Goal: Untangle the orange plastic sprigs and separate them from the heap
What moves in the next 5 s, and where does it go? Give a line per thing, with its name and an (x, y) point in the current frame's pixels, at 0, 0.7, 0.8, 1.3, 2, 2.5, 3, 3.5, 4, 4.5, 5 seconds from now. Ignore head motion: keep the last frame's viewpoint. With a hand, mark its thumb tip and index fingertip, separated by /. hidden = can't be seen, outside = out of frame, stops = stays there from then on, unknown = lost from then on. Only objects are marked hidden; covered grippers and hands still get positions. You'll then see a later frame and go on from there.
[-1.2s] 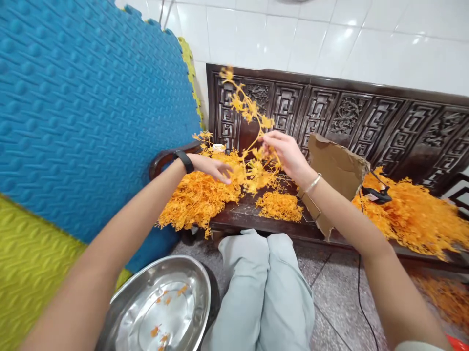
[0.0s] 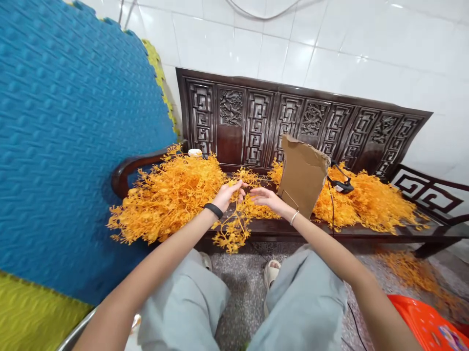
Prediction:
orange plastic branching sprig: (234, 219) (238, 216) (228, 215) (218, 213) (232, 225) (233, 216) (241, 218) (239, 219) (233, 221) (237, 221) (234, 218)
left hand: (245, 181)/(247, 187) (248, 189)/(246, 200) (240, 188)/(238, 196) (225, 185)/(227, 186) (245, 194)/(231, 204) (254, 196)/(249, 200) (253, 191)/(251, 202) (255, 190)/(252, 205) (259, 213)/(250, 213) (254, 190)/(253, 196) (249, 185)/(248, 193)
right hand: (253, 202)/(251, 193) (242, 181)/(244, 189) unknown

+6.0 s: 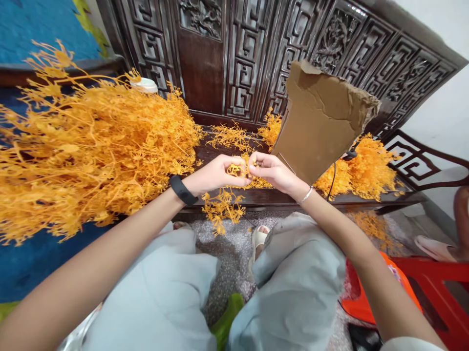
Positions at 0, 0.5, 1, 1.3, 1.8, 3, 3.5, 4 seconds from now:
orange plastic branching sprig: (224, 200) (220, 205) (220, 206) (220, 212) (209, 210) (213, 206) stops
left hand: (251, 183)/(247, 182) (251, 179)/(249, 184) (245, 162)/(216, 173) (260, 187)/(246, 192) (248, 191)/(239, 188) (248, 172)/(243, 176) (248, 168)/(234, 176) (250, 169)/(239, 177)
right hand: (248, 169)/(252, 170) (254, 169)/(253, 173) (257, 161)/(263, 166) (253, 161)/(258, 164) (257, 166)/(255, 158) (245, 165)/(254, 162) (244, 168)/(243, 168) (245, 168)/(250, 168)

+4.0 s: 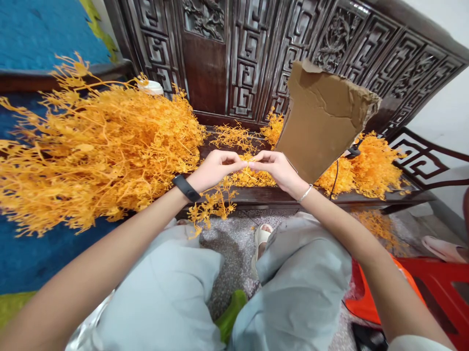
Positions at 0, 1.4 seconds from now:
left hand: (252, 166)/(242, 174) (236, 165)/(214, 173)
right hand: (248, 166)/(253, 166) (263, 175)/(263, 177)

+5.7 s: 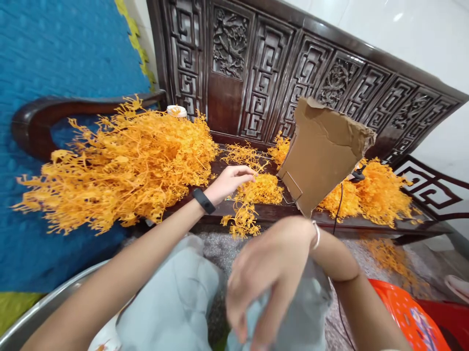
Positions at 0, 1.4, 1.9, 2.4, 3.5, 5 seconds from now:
orange plastic branching sprig: (243, 210) (236, 204) (231, 210) (240, 209) (225, 205) (233, 202)
left hand: (256, 177)/(259, 177) (248, 172)/(243, 175) (248, 174)/(249, 179) (247, 168)/(244, 179) (228, 167)/(228, 170) (233, 170)/(233, 167)

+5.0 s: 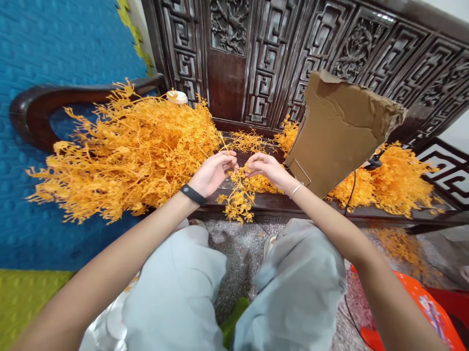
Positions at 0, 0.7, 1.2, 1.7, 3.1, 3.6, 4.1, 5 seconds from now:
orange plastic branching sprig: (237, 192) (236, 195) (240, 213) (234, 212) (250, 194) (244, 191) (239, 185) (233, 198)
left hand: (235, 159)/(235, 155) (237, 154)/(230, 164) (242, 157)/(226, 170) (236, 153)/(221, 169) (245, 149)/(259, 154) (257, 159)/(258, 153) (248, 157)/(244, 148) (256, 186)/(249, 180)
right hand: (247, 167)/(248, 165) (249, 178)/(252, 176) (256, 184)/(257, 184) (257, 184)/(255, 186) (244, 176)/(247, 174) (254, 153)/(256, 158) (241, 169)/(250, 170) (253, 179)/(251, 173)

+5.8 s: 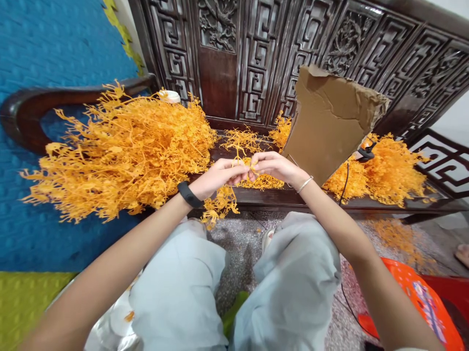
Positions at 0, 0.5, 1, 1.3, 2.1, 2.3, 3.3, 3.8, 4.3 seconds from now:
orange plastic branching sprig: (224, 193) (235, 189) (234, 195) (233, 200) (225, 181) (229, 184) (224, 185) (234, 175) (239, 177)
left hand: (252, 170)/(246, 181) (242, 167)/(226, 176) (238, 175)/(219, 181) (244, 173)/(218, 185) (237, 153)/(244, 154) (237, 152)/(243, 152) (225, 146)/(230, 146) (227, 144)/(232, 147) (231, 144)/(224, 162)
right hand: (254, 170)/(253, 170) (253, 169)/(252, 168) (253, 173)/(252, 175) (257, 178)/(253, 176) (241, 174)/(241, 173) (243, 176)/(241, 176) (232, 172)/(231, 169) (238, 166)/(245, 177) (242, 164)/(243, 161)

